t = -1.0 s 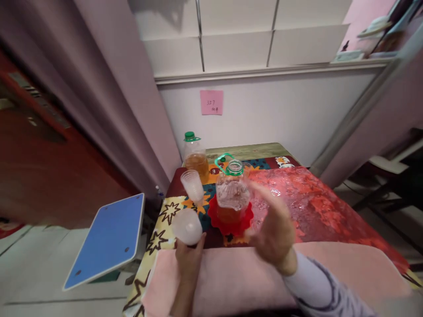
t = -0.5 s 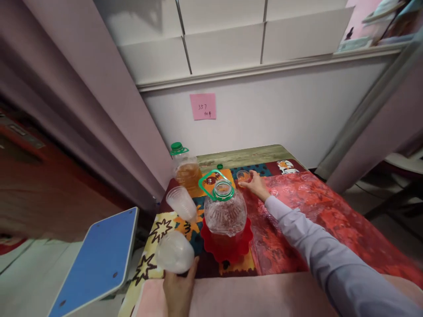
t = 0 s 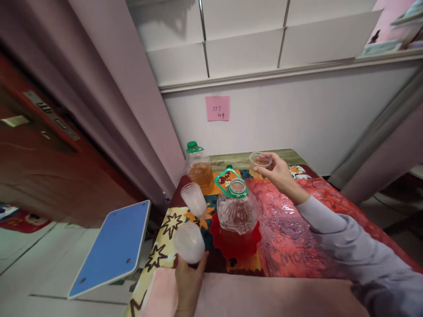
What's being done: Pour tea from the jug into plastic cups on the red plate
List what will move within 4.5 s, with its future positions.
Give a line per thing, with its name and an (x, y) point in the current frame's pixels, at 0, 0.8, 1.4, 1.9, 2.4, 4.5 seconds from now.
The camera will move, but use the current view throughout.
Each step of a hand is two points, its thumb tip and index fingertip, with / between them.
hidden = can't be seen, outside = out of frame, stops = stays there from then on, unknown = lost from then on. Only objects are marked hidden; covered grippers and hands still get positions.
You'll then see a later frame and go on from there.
clear plastic cup: (260, 165) (255, 171) (252, 170) (248, 170) (242, 175) hidden
stack of plastic cups: (190, 243) (185, 253) (185, 255) (185, 255) (186, 254) (166, 254)
left hand: (205, 251)/(193, 250) (203, 256)/(191, 245) (203, 257)/(191, 247) (202, 258)/(190, 244) (202, 258)/(190, 245) (193, 250)/(182, 244)
right hand: (252, 169)/(258, 159) (255, 179)/(242, 155) (258, 178)/(239, 155) (255, 177)/(234, 157) (257, 179)/(228, 163) (205, 288)/(212, 245)

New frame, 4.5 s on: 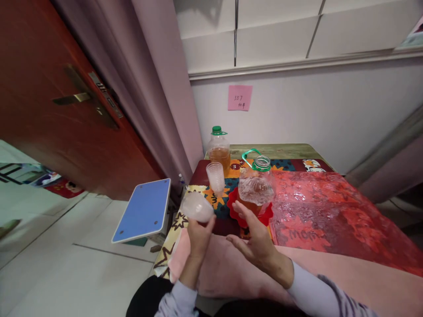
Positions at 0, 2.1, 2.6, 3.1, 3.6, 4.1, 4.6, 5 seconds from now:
open tea jug with green handle: (256, 188) (260, 184) (213, 199) (198, 205) stops
red scalloped plate: (251, 210) (251, 210) (251, 210) (251, 210) (251, 210) (259, 206) (263, 205) (264, 189)
stack of plastic cups: (198, 208) (200, 171) stops
left hand: (214, 213)/(203, 209) (263, 207)/(247, 175) (219, 218)/(201, 189) (203, 221)/(190, 197) (244, 227)/(227, 213) (246, 219)/(234, 208) (251, 223)/(232, 204) (249, 241)/(229, 215)
right hand: (229, 234)/(237, 202) (254, 204)/(269, 173) (205, 230)/(225, 180) (203, 238)/(213, 188) (274, 203)/(274, 201) (277, 210)/(274, 201) (276, 208)/(278, 208) (278, 197)/(281, 194)

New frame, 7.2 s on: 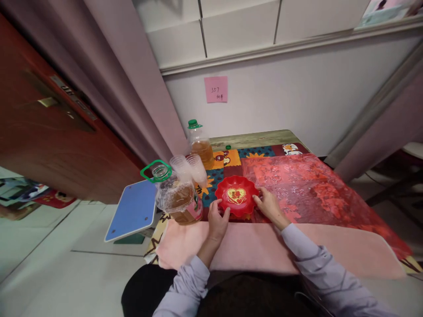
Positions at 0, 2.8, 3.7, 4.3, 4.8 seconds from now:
stack of plastic cups: (181, 167) hidden (198, 179) (199, 176) (199, 175)
stack of plastic cups: (196, 168) (197, 157) (200, 159) stops
right hand: (254, 196)/(253, 192) (200, 169)/(201, 159) (216, 170)/(219, 162) (202, 192)/(208, 185) (210, 191)/(216, 179)

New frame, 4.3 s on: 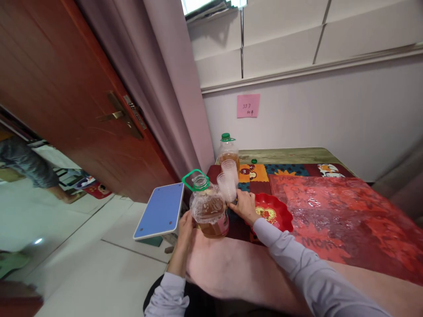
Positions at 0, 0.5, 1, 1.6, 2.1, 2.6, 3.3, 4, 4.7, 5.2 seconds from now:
clear plastic cup: hidden hidden hidden hidden (226, 179) (229, 169) (267, 211) stops
right hand: (229, 203)/(235, 197) (238, 203)/(245, 191) (289, 219)/(296, 209) (243, 171)/(240, 172) (230, 182)/(230, 185) (235, 171)/(234, 173) (279, 215)/(274, 203) (291, 218)/(289, 209) (289, 216)/(289, 209) (290, 215)/(295, 205)

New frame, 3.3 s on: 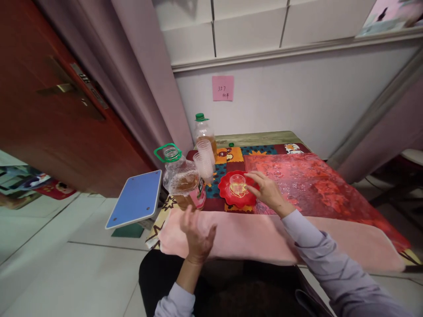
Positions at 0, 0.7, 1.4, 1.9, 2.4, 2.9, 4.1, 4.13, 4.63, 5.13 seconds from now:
open tea jug with green handle: (184, 182) (184, 182) (184, 182) (184, 182) (184, 182) (184, 182) (184, 182) (184, 182) (185, 184) (193, 186)
left hand: (214, 222)/(197, 209) (225, 196)/(223, 191) (238, 195)/(228, 180) (235, 197)/(222, 186) (234, 194)/(233, 198) (234, 141)/(240, 169) (177, 205)/(152, 202) (177, 203)/(154, 197) (182, 196)/(185, 177) (197, 202)/(184, 182)
right hand: (246, 185)/(243, 176) (258, 189)/(257, 183) (256, 188)/(257, 182) (257, 186)/(261, 178) (260, 183)/(257, 186) (266, 133)/(252, 164) (258, 184)/(257, 177) (250, 187)/(249, 179) (198, 196)/(203, 178) unknown

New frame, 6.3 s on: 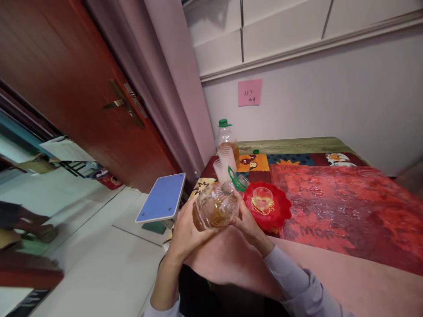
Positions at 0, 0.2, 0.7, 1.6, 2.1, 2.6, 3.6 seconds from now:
open tea jug with green handle: (216, 206) (218, 204) (208, 212) (212, 211) (212, 211) stops
left hand: (219, 225)/(206, 196) (216, 225)/(203, 195) (170, 216)/(185, 212) (173, 214)/(183, 209) (174, 210)/(182, 205) (177, 207)/(185, 203) (178, 205)/(186, 201)
right hand: (231, 220)/(229, 187) (232, 215)/(232, 186) (234, 210)/(235, 184) (240, 207)/(239, 186) (240, 204)/(238, 185) (241, 204)/(239, 187) (243, 202)/(240, 189)

